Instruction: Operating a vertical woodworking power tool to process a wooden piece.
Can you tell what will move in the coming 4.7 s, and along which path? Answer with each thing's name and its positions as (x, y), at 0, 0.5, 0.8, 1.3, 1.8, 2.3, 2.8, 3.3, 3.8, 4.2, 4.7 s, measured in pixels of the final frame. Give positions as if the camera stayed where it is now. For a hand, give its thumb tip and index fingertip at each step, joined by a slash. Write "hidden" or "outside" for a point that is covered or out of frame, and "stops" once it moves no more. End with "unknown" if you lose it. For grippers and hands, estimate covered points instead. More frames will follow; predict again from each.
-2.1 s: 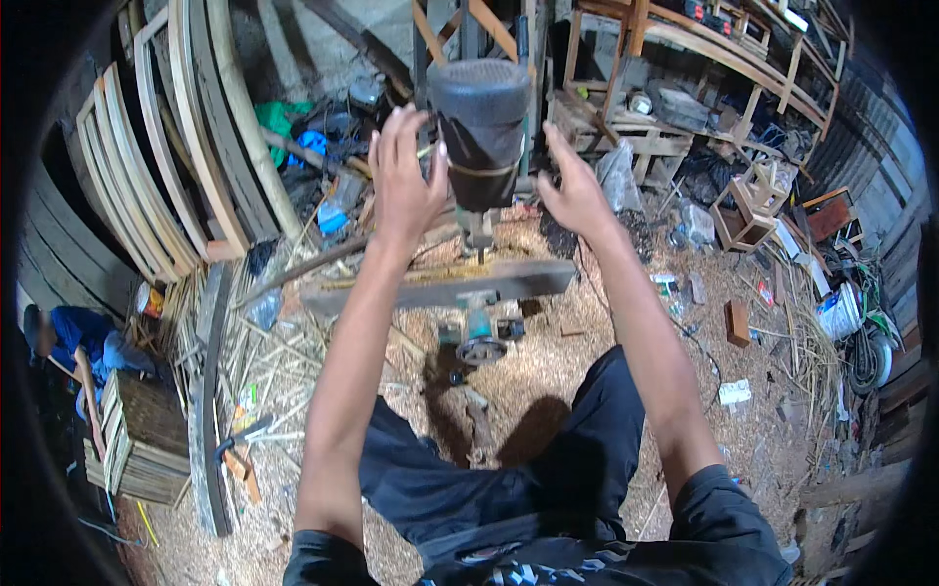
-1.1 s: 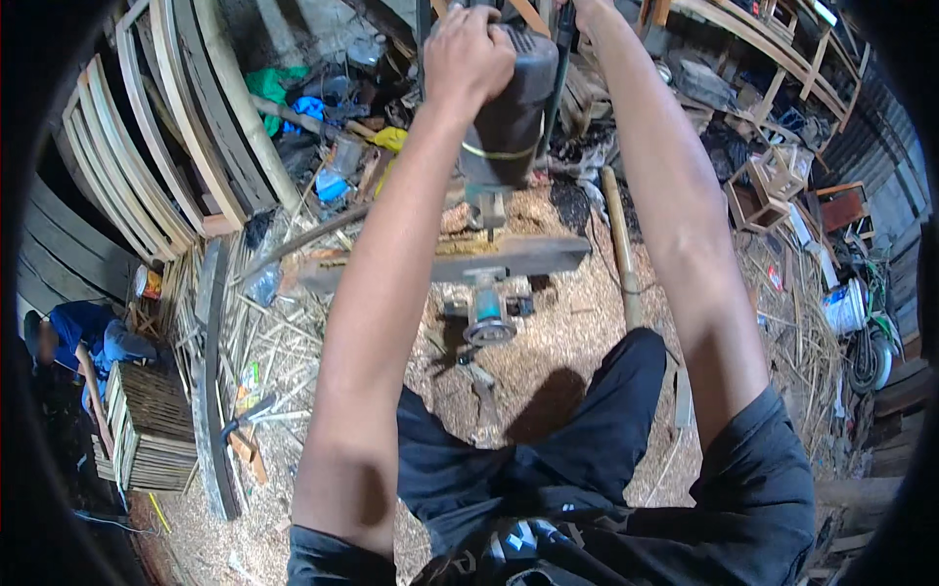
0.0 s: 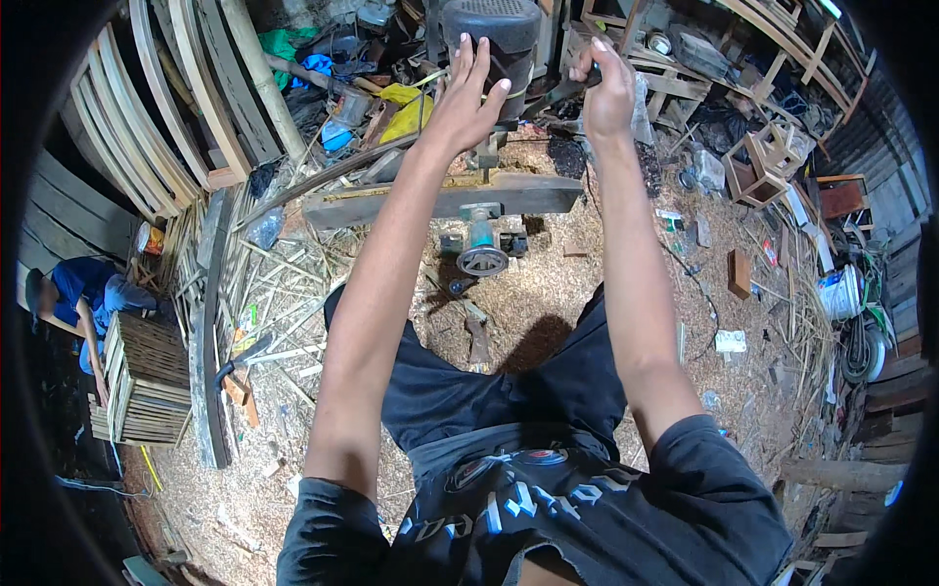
black-handled feed lever: (558, 94) (555, 29) (555, 29) (555, 29) outside (547, 19) stops
right hand: (600, 46)/(584, 68) (637, 64)/(628, 54) (570, 113)/(569, 113) (531, 195)/(537, 183) (562, 15)/outside (553, 139)/(555, 124) (494, 283)/(511, 257) (492, 284)/(513, 253) (487, 278)/(514, 252) (492, 278)/(514, 255) (513, 202)/(518, 184)

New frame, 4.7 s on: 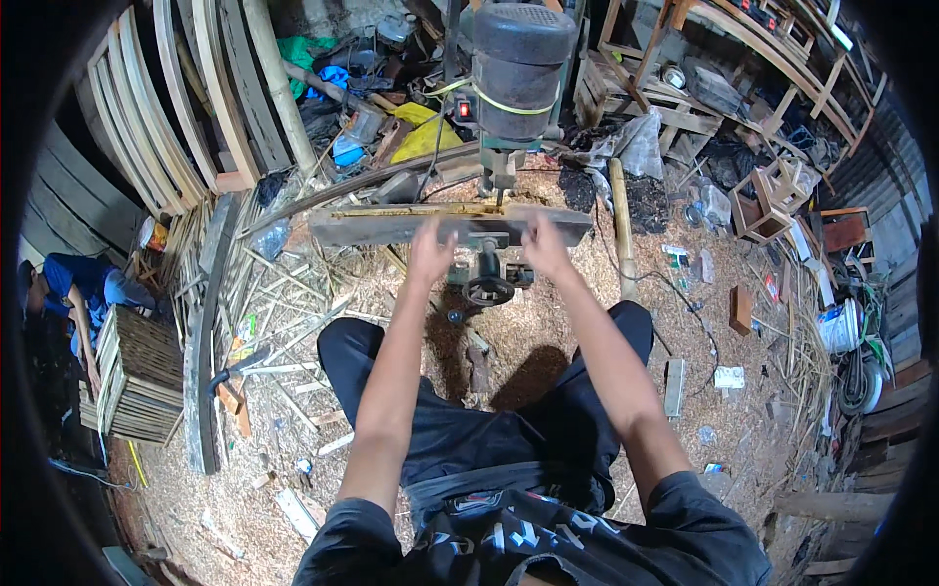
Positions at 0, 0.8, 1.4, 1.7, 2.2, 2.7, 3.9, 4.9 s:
black-handled feed lever: (577, 47) (571, 3) (574, 63) (577, 73) (590, 95) (592, 134) (577, 35) (577, 34)
left hand: (451, 235)/(440, 214) (536, 17)/(535, 4) (538, 13)/(533, 8) (538, 64)/(525, 23) (534, 99)/(514, 45) (527, 121)/(509, 65) (537, 108)/(519, 54) (518, 96)/(487, 50)
right hand: (524, 234)/(530, 217) outside outside outside/(594, 1) (625, 33)/(598, 45) (628, 92)/(603, 107) (608, 18)/(589, 33) (578, 134)/(591, 96)

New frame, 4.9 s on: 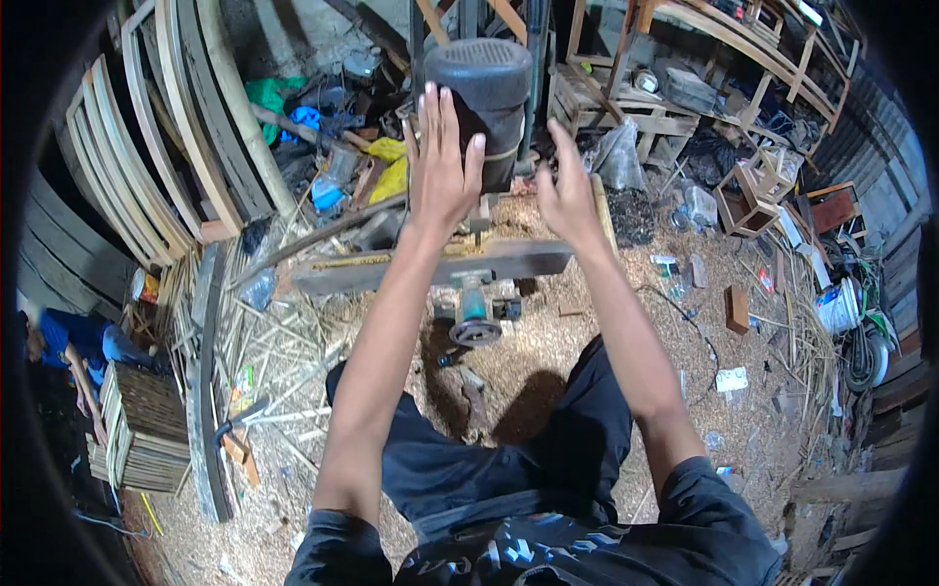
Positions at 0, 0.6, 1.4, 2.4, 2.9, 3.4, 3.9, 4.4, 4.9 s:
black-handled feed lever: (540, 59) (540, 59) (540, 59) (540, 59) (540, 59) (526, 16) (538, 78) (540, 111) (554, 136)
left hand: (479, 138)/(442, 91) (468, 133)/(435, 96) (440, 329)/(428, 323) (431, 313)/(422, 309) (438, 91)/(423, 64) (484, 52)/(483, 29) (482, 55)/(477, 40) (487, 95)/(477, 60) (486, 105)/(475, 71)
right hand: (548, 168)/(558, 124) (546, 163)/(548, 135) (485, 326)/(492, 312) (489, 304)/(495, 292) (561, 87)/(555, 90) outside/(541, 0) outside outside/(550, 24) (582, 54)/(560, 77)

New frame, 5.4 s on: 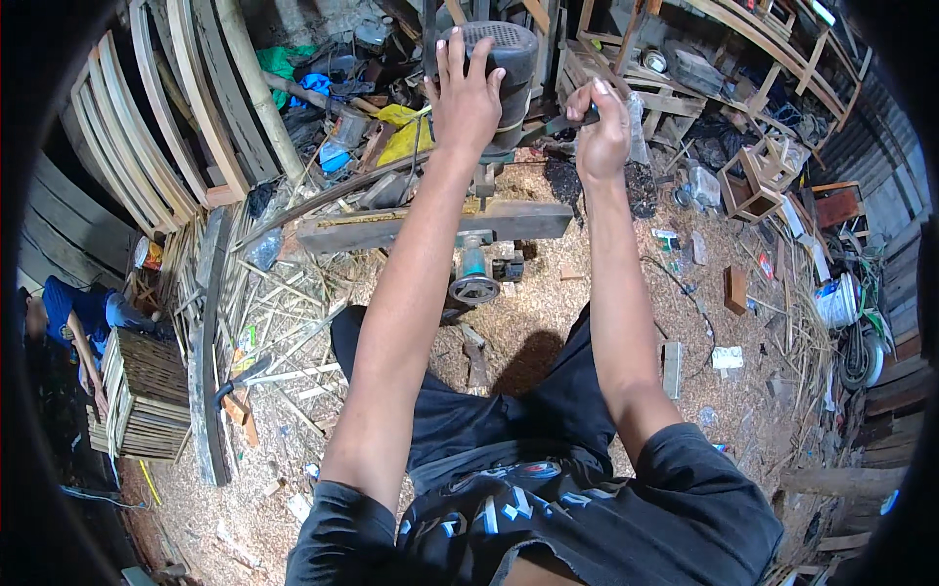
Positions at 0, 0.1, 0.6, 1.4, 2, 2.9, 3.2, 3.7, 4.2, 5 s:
black-handled feed lever: (560, 125) (560, 127) (558, 141) (548, 48) (544, 62) (544, 62) (544, 62) (544, 62) outside (550, 56)
left hand: (499, 72)/(490, 42) (499, 72)/(488, 41) (491, 155)/(470, 115) (529, 85)/(478, 42) (466, 197)/(437, 169) (458, 325)/(433, 304) (441, 285)/(418, 257) (506, 3)/outside (498, 7)/outside (506, 24)/outside
right hand: (599, 85)/(580, 107) (599, 90)/(580, 111) (601, 108)/(581, 127) outside/(545, 0) (520, 239)/(524, 232) (489, 311)/(503, 272) (499, 285)/(509, 250) (571, 16)/(572, 3) outside outside

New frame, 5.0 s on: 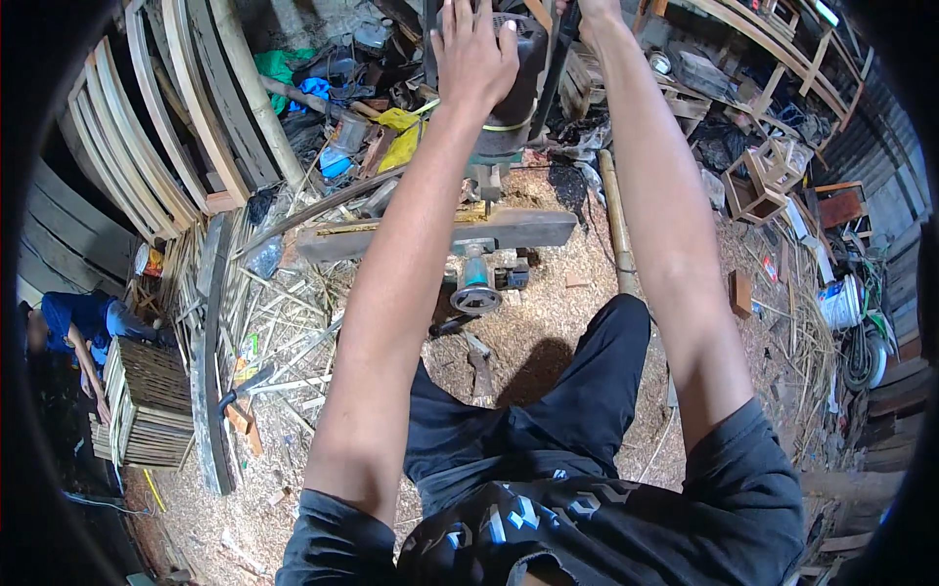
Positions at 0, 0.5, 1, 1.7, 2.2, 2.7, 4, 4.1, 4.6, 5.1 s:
black-handled feed lever: (558, 62) (566, 72) (572, 132) (572, 54) (551, 46) (551, 46) (551, 46) (551, 46) outside (552, 61)
left hand: (512, 28)/outside (522, 59)/(493, 23) (527, 71)/(495, 32) (529, 56)/(486, 17) (481, 161)/(440, 128) (464, 342)/(440, 319) (513, 1)/outside (515, 3)/outside (518, 16)/outside (504, 13)/outside
right hand: outside outside/(568, 8) (602, 85)/(591, 110) (616, 36)/(579, 42) (549, 179)/(544, 184) (497, 328)/(506, 292) (573, 2)/(569, 3) outside outside outside

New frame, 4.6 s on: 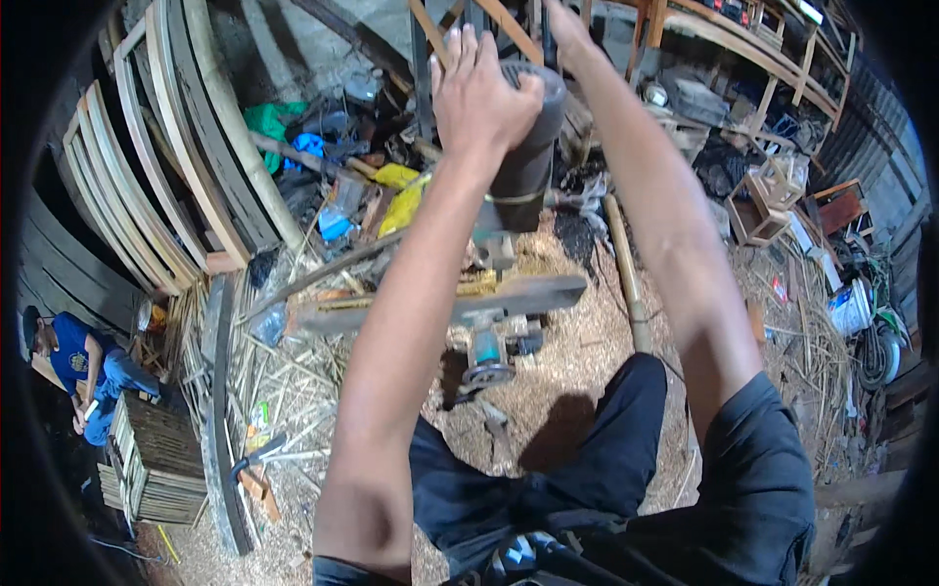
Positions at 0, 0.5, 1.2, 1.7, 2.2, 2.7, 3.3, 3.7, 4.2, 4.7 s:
black-handled feed lever: (549, 44) (575, 151) (607, 208) (611, 240) (602, 274) (635, 306) (611, 166) (580, 184) stops
grey mortiser motor head: (516, 144) (508, 151) (503, 150) (508, 150) (509, 154) (508, 157) (511, 145) (504, 168) stops
left hand: (523, 76)/(481, 29) (508, 74)/(467, 37) (531, 128)/(478, 71) (537, 133)/(482, 78) (538, 139)/(485, 86) (534, 133)/(481, 86) (535, 104)/(465, 53) (468, 327)/(434, 304) (474, 416)/(447, 396) (476, 428)/(449, 398)
right hand: outside/(540, 15) outside/(564, 16) (591, 29)/(583, 53) (621, 80)/(595, 88) (636, 161)/(621, 185) (636, 169)/(614, 193) (601, 79)/(580, 77) (535, 308)/(533, 299) (508, 400)/(522, 350) (508, 401)/(518, 352)

